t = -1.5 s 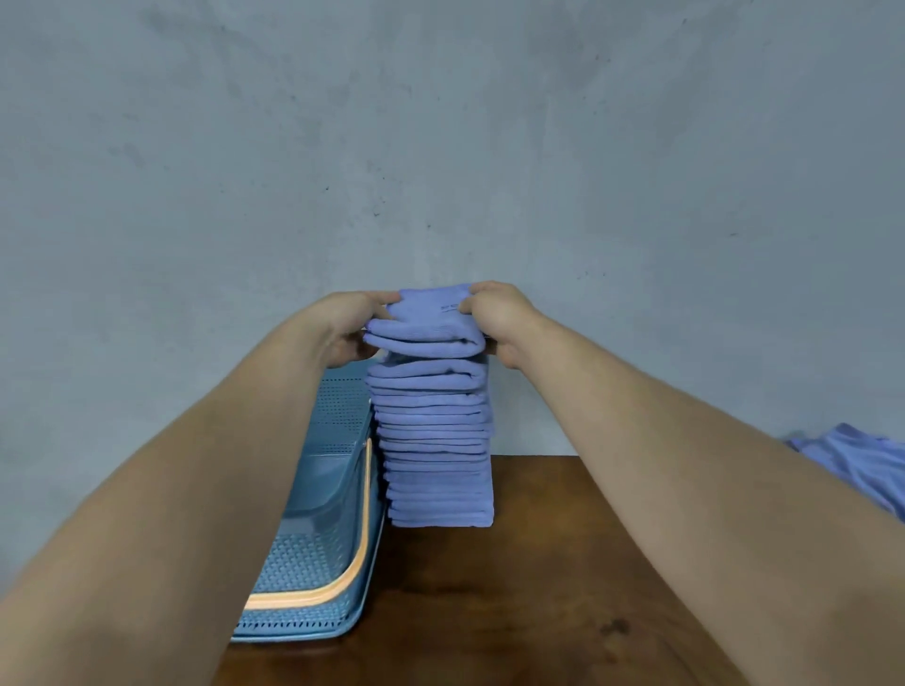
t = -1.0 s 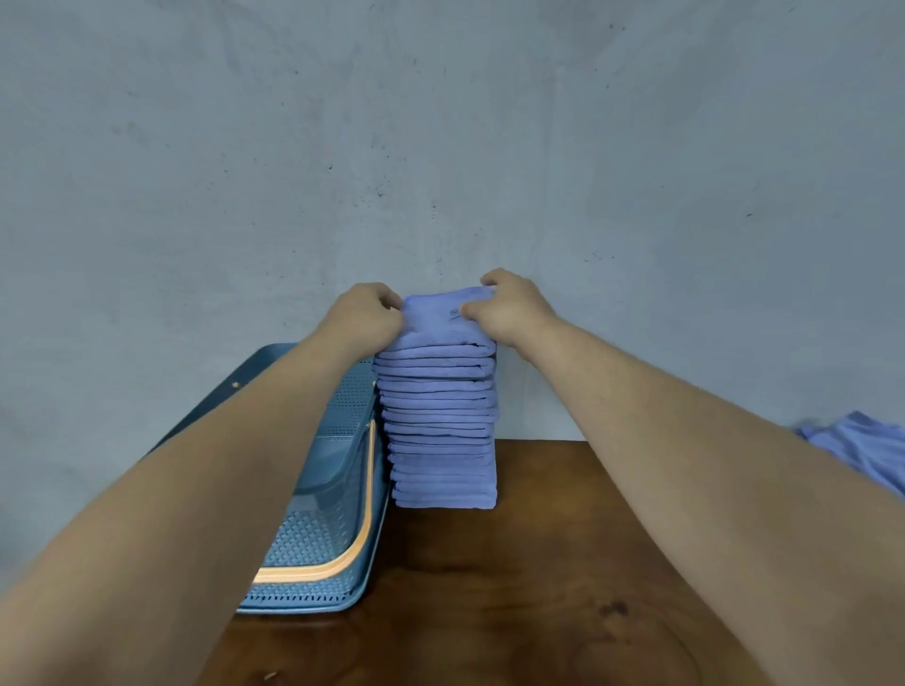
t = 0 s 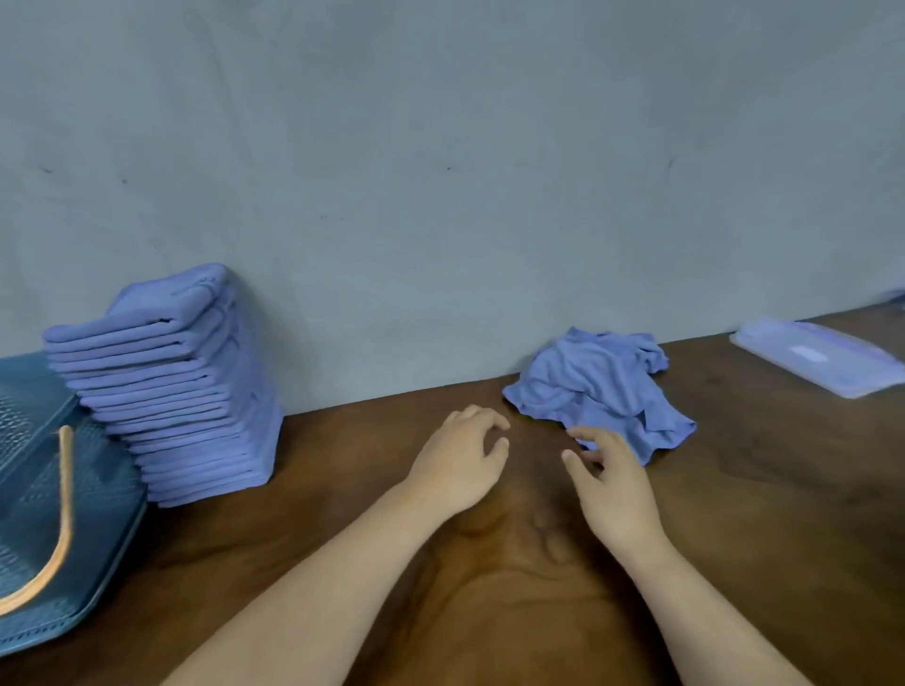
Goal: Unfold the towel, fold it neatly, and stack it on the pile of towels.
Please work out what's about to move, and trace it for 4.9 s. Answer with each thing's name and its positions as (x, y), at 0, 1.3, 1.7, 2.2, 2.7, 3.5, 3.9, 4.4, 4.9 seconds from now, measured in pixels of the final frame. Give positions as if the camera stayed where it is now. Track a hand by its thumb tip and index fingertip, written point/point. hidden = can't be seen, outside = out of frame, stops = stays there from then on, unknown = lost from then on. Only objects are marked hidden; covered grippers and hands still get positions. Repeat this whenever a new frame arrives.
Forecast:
blue yoga fitness towel: (583, 378) (604, 373) (545, 386) (509, 436) (453, 546) (418, 571) (419, 565) stops
left hand: (502, 436)/(507, 425) (546, 370)/(545, 370) (444, 410)/(452, 410) (395, 504)/(392, 515) (385, 491)/(400, 503) (402, 509)/(359, 563) (398, 505)/(417, 475) (363, 481)/(374, 469) (341, 476)/(343, 460)
right hand: (563, 448)/(565, 432) (600, 425)/(607, 405) (608, 423)/(609, 402) (525, 462)/(520, 428) (441, 510)/(461, 543) (497, 482)/(499, 455) (491, 460)/(495, 459) (500, 474)/(492, 449) (497, 473)/(491, 454)

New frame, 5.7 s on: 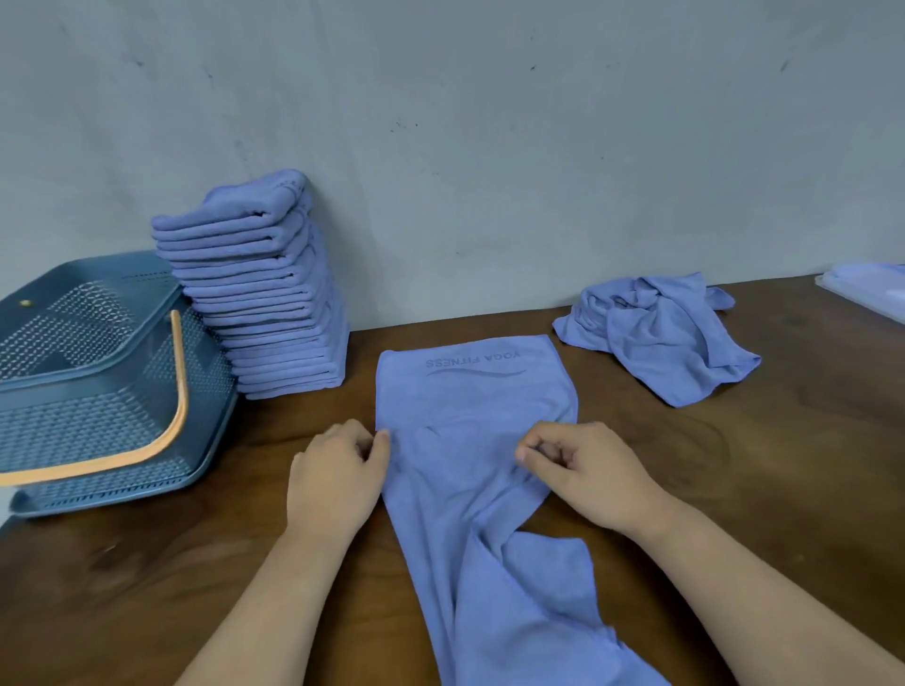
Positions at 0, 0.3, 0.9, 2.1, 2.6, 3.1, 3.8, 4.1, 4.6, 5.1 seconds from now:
blue yoga fitness towel: (481, 502) (484, 527) (487, 514) (500, 516) (492, 546) (481, 527) (473, 459) (472, 458) (483, 488) (484, 521)
left hand: (380, 429)/(369, 458) (420, 541)/(401, 554) (429, 547)/(413, 539) (432, 550)/(422, 514) (359, 618)/(319, 666) (369, 430)/(373, 420) (407, 352)/(394, 329) (391, 342)/(393, 335) (362, 467)/(381, 459) (309, 671)/(370, 677)
right hand: (523, 452)/(526, 461) (521, 528)/(515, 521) (516, 550)/(544, 496) (621, 574)/(591, 542) (670, 582)/(631, 578) (559, 408)/(555, 381) (512, 334)/(518, 312) (532, 338)/(529, 337) (580, 445)/(566, 436) (688, 608)/(626, 600)

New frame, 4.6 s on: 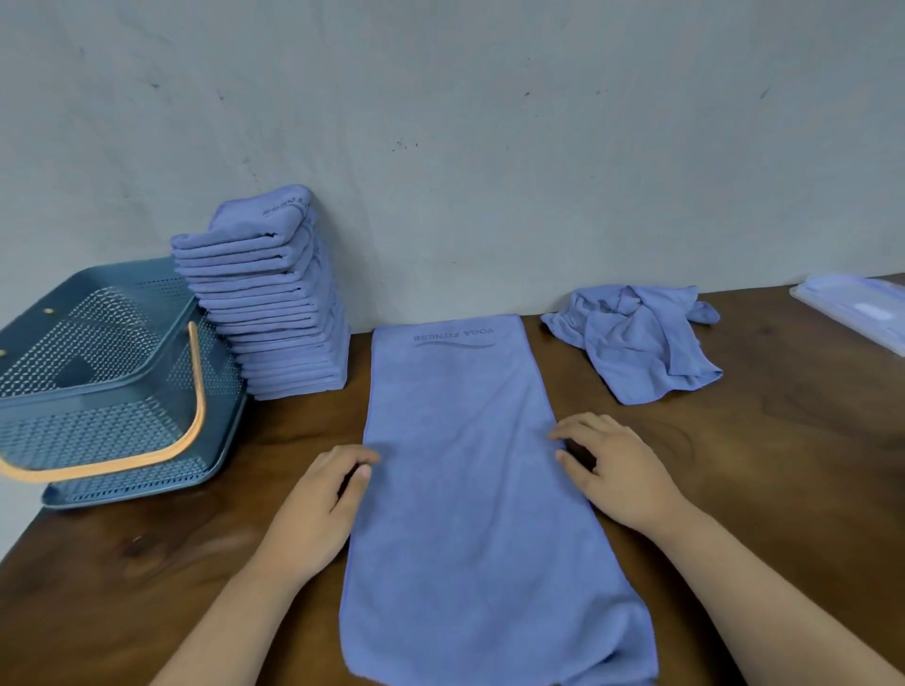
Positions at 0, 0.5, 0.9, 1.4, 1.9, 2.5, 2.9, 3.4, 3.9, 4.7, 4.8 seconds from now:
blue yoga fitness towel: (474, 488) (474, 520) (472, 525) (467, 513) (464, 514) (467, 502) (467, 501) (463, 467) (459, 437) (481, 516) (478, 513)
left hand: (366, 468)/(383, 460) (320, 646)/(373, 652) (359, 665)/(376, 644) (337, 648)/(366, 605) (373, 653)/(385, 648) (397, 653)/(426, 604) (401, 594)/(406, 610) (328, 355)/(347, 392) (443, 388)/(431, 364) (412, 446)/(416, 422) (378, 437)/(392, 422)
right hand: (562, 451)/(551, 441) (648, 596)/(594, 590) (634, 658)/(624, 664) (649, 604)/(605, 562) (623, 635)/(603, 619) (594, 515)/(580, 506) (614, 490)/(591, 494) (550, 353)/(535, 367) (462, 378)/(468, 355) (531, 426)/(512, 410) (554, 424)/(534, 414)

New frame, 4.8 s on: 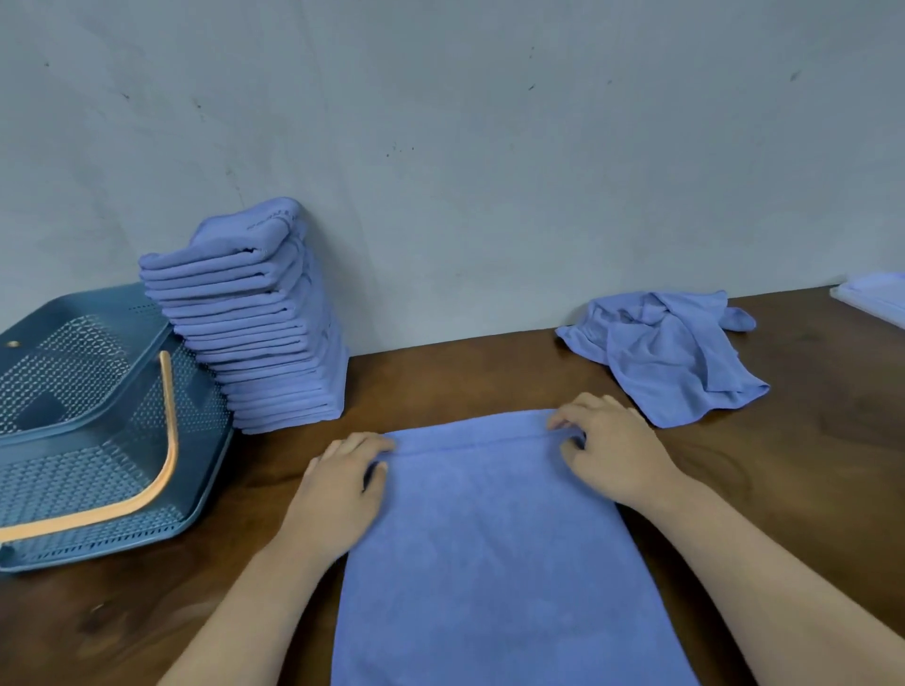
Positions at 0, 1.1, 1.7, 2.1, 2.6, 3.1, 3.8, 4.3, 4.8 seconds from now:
blue yoga fitness towel: (495, 552) (485, 512) (486, 516) (489, 517) (489, 523) (489, 529) (490, 533) (482, 535) (490, 545)
left hand: (381, 466)/(395, 449) (363, 463)/(379, 455) (376, 454)/(383, 434) (372, 448)/(373, 416) (410, 457)/(409, 434) (437, 480)/(422, 429) (486, 539)/(480, 474) (471, 632)/(432, 527) (449, 681)/(423, 565)
right hand: (575, 447)/(553, 435) (559, 430)/(548, 427) (563, 429)/(544, 403) (558, 420)/(547, 390) (514, 472)/(500, 427) (508, 469)/(507, 412) (488, 523)/(479, 463) (511, 615)/(506, 519) (598, 640)/(589, 542)

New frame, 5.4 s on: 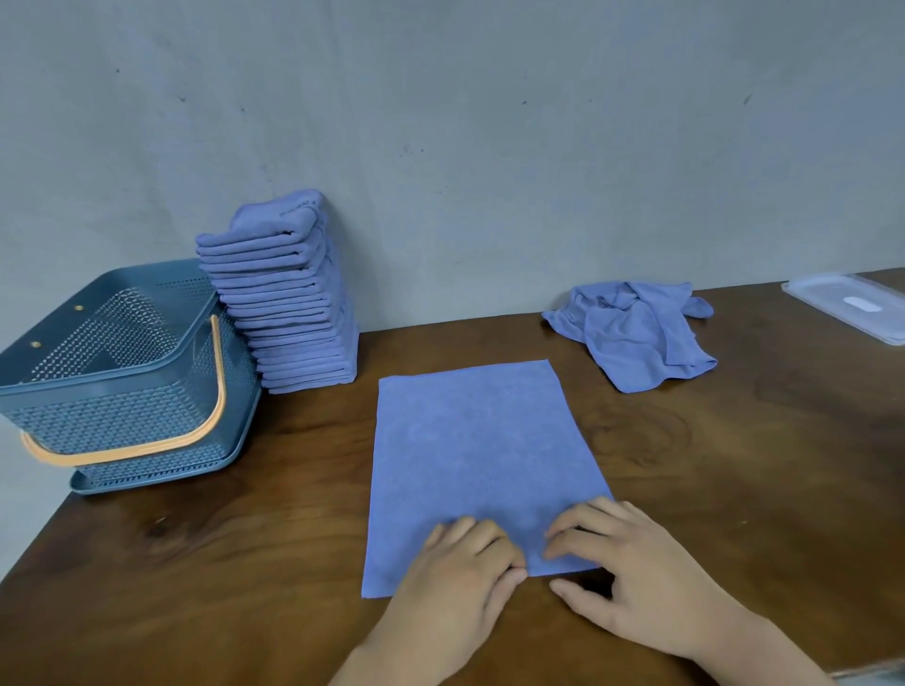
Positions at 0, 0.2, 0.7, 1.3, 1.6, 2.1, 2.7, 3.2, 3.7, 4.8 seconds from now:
blue yoga fitness towel: (481, 470) (484, 468) (482, 461) (489, 461) (485, 436) (481, 419) (480, 417) (478, 420) (481, 417) (479, 498)
left hand: (523, 566)/(516, 576) (517, 552)/(514, 560) (450, 562)/(451, 541) (393, 540)/(406, 528) (391, 424)/(403, 429) (400, 407)/(403, 391) (401, 408)/(396, 371) (405, 413)/(403, 389) (473, 425)/(465, 389) (452, 534)/(428, 460)
right hand: (552, 585)/(547, 566) (535, 567)/(538, 555) (594, 545)/(570, 527) (620, 501)/(601, 493) (578, 397)/(564, 401) (555, 391)/(544, 383) (545, 389)/(542, 355) (555, 396)/(544, 372) (484, 421)/(484, 383) (513, 512)/(518, 434)

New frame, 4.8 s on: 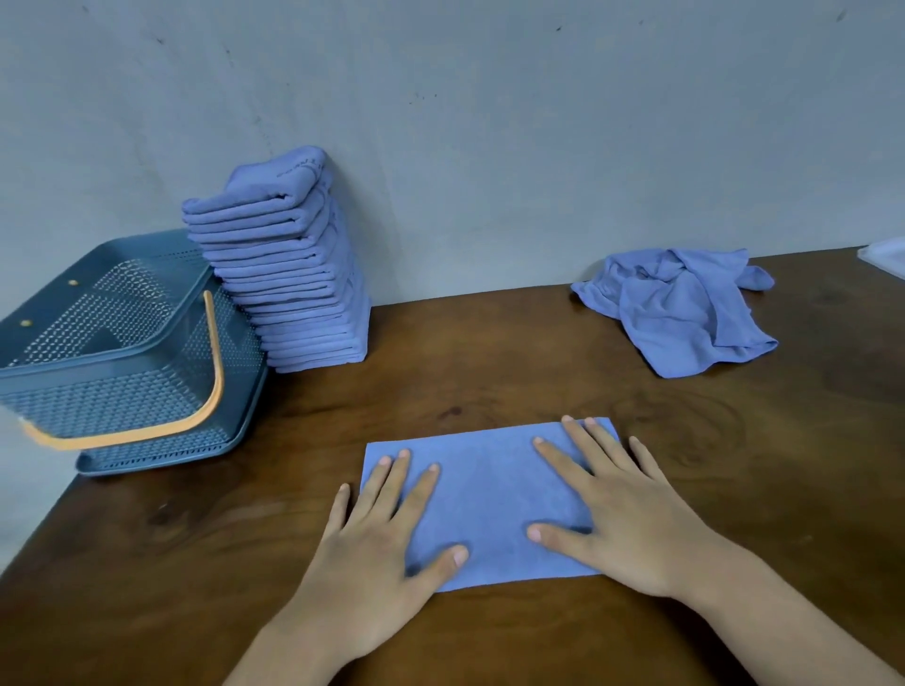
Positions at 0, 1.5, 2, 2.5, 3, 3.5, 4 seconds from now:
blue yoga fitness towel: (495, 505) (500, 527) (505, 530) (445, 533) (424, 536) (424, 534) (410, 544)
left hand: (463, 547)/(437, 460) (528, 531)/(509, 446) (439, 513)/(446, 481) (375, 513)/(392, 490) (370, 515)/(358, 452) (341, 494)/(363, 467) (369, 521)/(387, 485)
right hand: (533, 524)/(541, 431) (597, 489)/(578, 429) (591, 504)/(581, 426) (477, 464)/(449, 401) (413, 499)/(394, 434) (468, 487)/(435, 473) (386, 593)/(391, 477)

